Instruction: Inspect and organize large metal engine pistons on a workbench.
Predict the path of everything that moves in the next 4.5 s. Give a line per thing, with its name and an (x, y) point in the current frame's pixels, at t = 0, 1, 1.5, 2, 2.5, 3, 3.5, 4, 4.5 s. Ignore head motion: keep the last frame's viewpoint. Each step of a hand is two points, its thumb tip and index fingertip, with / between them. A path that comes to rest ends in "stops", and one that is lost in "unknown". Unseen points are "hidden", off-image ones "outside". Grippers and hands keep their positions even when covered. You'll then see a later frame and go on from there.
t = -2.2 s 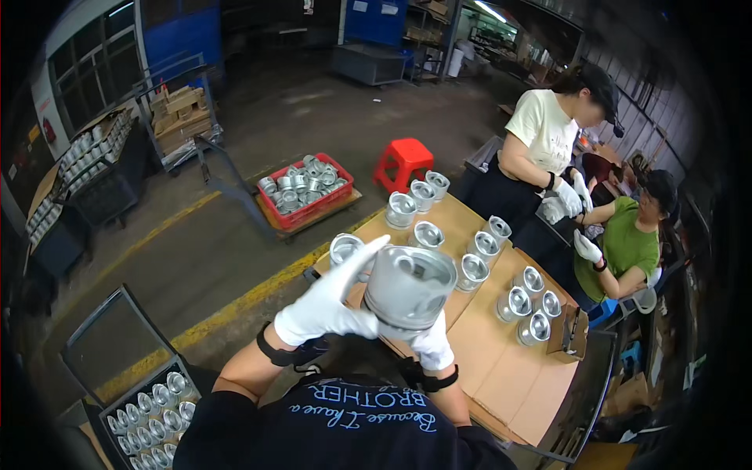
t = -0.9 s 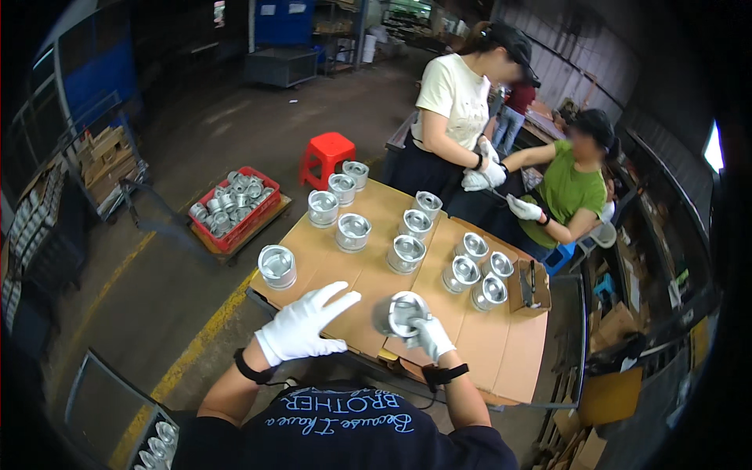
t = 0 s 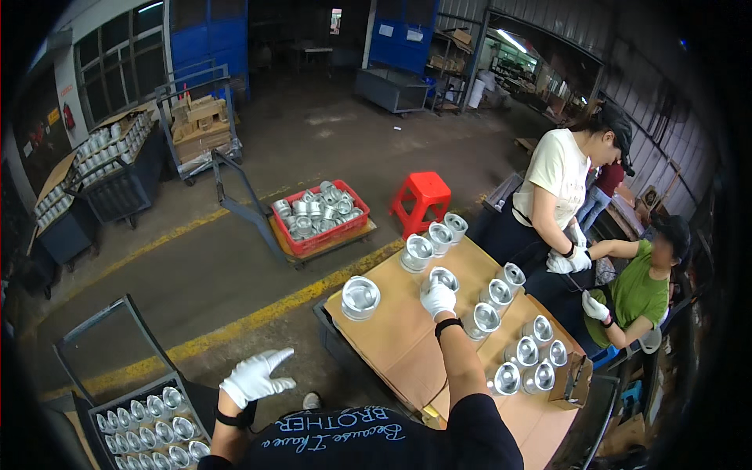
large silver metal piston: (441, 283) (469, 362) (449, 400) (476, 369) (454, 374) (441, 381) (451, 383) (449, 418) (395, 372)
left hand: (295, 387)/(290, 351) (412, 381)/(422, 334) (388, 383)/(391, 310) (379, 372)/(385, 329) (372, 390)/(378, 341) (361, 394)/(370, 347) (362, 402)/(374, 348) (368, 359)/(392, 345) (348, 328)/(363, 303)
right hand: (421, 293)/(433, 280) (483, 339)/(453, 330) (439, 345)/(418, 343) (443, 322)/(420, 316) (446, 322)/(418, 314) (449, 321)/(409, 310) (443, 319)/(413, 312) (440, 340)/(416, 339) (396, 365)/(414, 336)

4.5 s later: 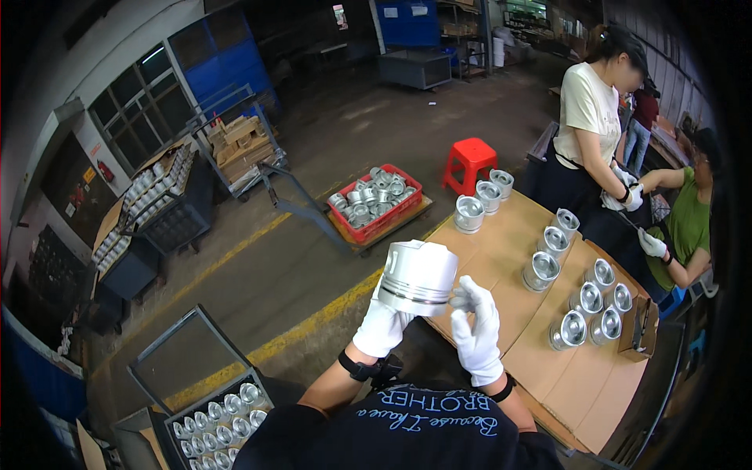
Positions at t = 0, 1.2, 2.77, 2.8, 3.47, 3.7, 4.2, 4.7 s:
large silver metal piston: (417, 278) (451, 279) (421, 279) (424, 280) (461, 286) (467, 290) (425, 311) (455, 322)
left hand: (402, 282)/(415, 259) (456, 331)/(409, 261) (403, 271)/(407, 245) (411, 271)/(410, 243) (388, 292)/(422, 236) (391, 304)/(421, 238) (419, 357)/(419, 263) (445, 349)/(448, 277)
right hand: (452, 314)/(466, 282) (468, 324)/(455, 279) (415, 328)/(454, 266) (410, 329)/(454, 264) (491, 316)/(459, 277) (512, 315)/(452, 279) (426, 348)/(461, 280) (481, 296)/(450, 275)

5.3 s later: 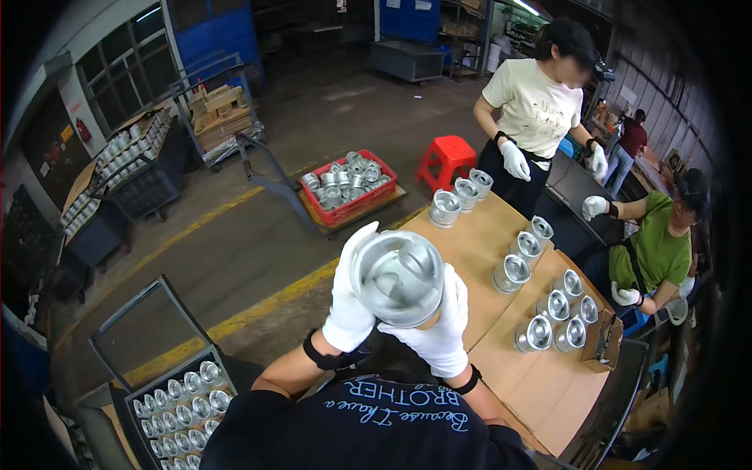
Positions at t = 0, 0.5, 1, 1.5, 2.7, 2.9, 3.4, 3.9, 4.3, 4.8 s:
large silver metal piston: (398, 278) (360, 284) (348, 296) (358, 303) (409, 336) (433, 333) (470, 284) (469, 306) (540, 245) (531, 263)
left hand: (397, 275)/(374, 230) (358, 258)/(382, 243) (350, 273)/(378, 256) (358, 282)/(389, 264) (422, 324)/(424, 292) (435, 326)/(432, 277) (462, 283)/(477, 248) (467, 304)/(481, 278) (400, 277)/(407, 255) (360, 284)/(359, 265)
right hand: (389, 317)/(439, 268) (413, 309)/(416, 308) (387, 328)/(399, 321) (390, 334)/(409, 329) (458, 346)/(459, 335) (476, 330)/(467, 318) (513, 299)/(513, 292) (471, 298)/(466, 298) (538, 240)/(544, 235) (526, 258)/(532, 258)

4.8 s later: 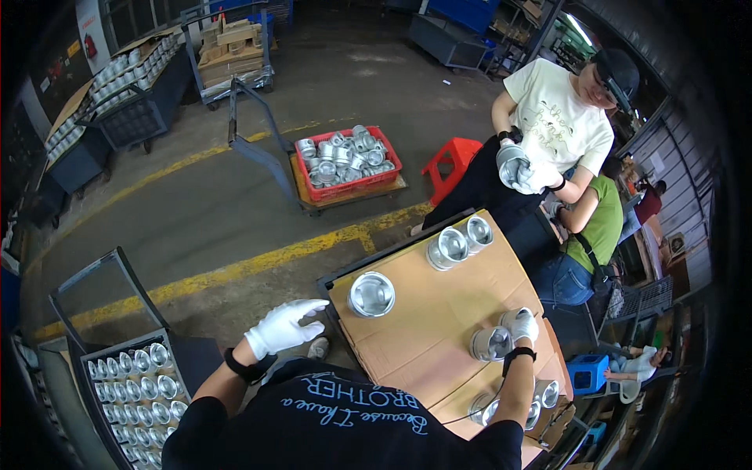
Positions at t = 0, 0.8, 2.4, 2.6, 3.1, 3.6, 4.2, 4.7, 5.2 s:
large silver metal piston: (371, 295) (392, 308) (400, 419) (417, 407) (445, 415) (432, 392) (384, 426) (385, 405) (385, 390)
left hand: (322, 330)/(327, 305) (380, 275)/(396, 278) (400, 376)/(412, 376) (385, 374)/(400, 366) (402, 426)/(426, 395) (389, 418)/(399, 360) (364, 411)/(401, 371) (373, 404)/(405, 364) (366, 399)/(396, 356)
right hand: (512, 318)/(518, 319) (422, 372)/(418, 364) (434, 386)/(423, 374) (449, 385)/(442, 380) (470, 410)/(465, 397) (474, 384)/(461, 367) (449, 434)/(435, 407) (402, 454)/(448, 425) (409, 450)/(429, 448)

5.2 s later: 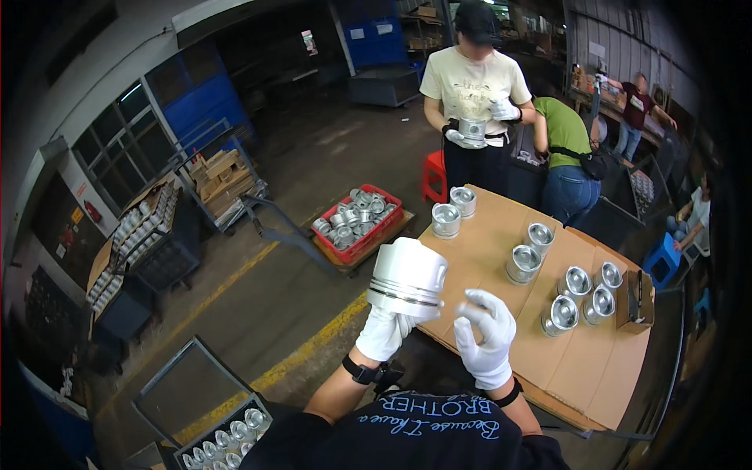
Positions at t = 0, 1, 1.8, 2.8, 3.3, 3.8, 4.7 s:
large silver metal piston: (408, 280) (452, 282) (443, 290) (498, 288) (481, 297) (439, 324) (448, 304)
left hand: (397, 291)/(415, 270) (440, 307)/(401, 259) (406, 284)/(421, 255) (436, 300)/(439, 267) (422, 280)/(450, 277) (399, 278)/(439, 283) (413, 282)/(439, 274)
right hand: (455, 322)/(468, 310) (445, 328)/(453, 278) (465, 323)/(470, 287) (524, 309)/(470, 277) (441, 349)/(488, 271) (441, 321)/(464, 270) (475, 335)/(499, 297)

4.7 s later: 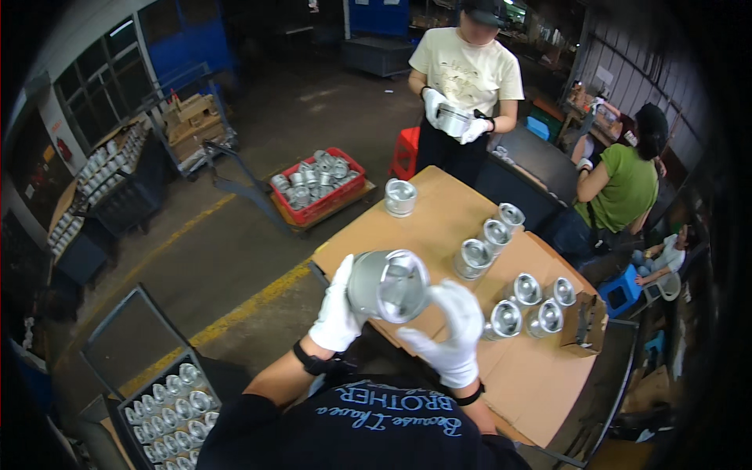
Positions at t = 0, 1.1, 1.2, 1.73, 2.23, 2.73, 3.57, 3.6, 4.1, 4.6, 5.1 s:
large silver metal piston: (389, 286) (458, 216) stops
large silver metal piston: (399, 197) (399, 197) (399, 197) (417, 209) (418, 245) (398, 268) (312, 249) (310, 248) (289, 254) (289, 231) (293, 230)
left hand: (347, 259)/(377, 255) (316, 238)/(321, 244) (320, 233)/(324, 238) (316, 255)/(319, 256) (360, 264)/(365, 263) (352, 299)/(353, 270) (270, 264)/(293, 252) (269, 262)/(293, 252) (318, 299)/(324, 243) (277, 233)/(296, 212) (297, 249)/(267, 202)
right hand: (402, 328)/(435, 295) (419, 215)/(426, 199) (402, 207)/(407, 195) (433, 213)/(427, 208) (437, 249)/(420, 237) (421, 268)/(398, 256) (341, 245)/(325, 232) (340, 244)/(325, 231) (310, 253)/(305, 227) (312, 273)/(326, 230) (289, 286)/(334, 223)

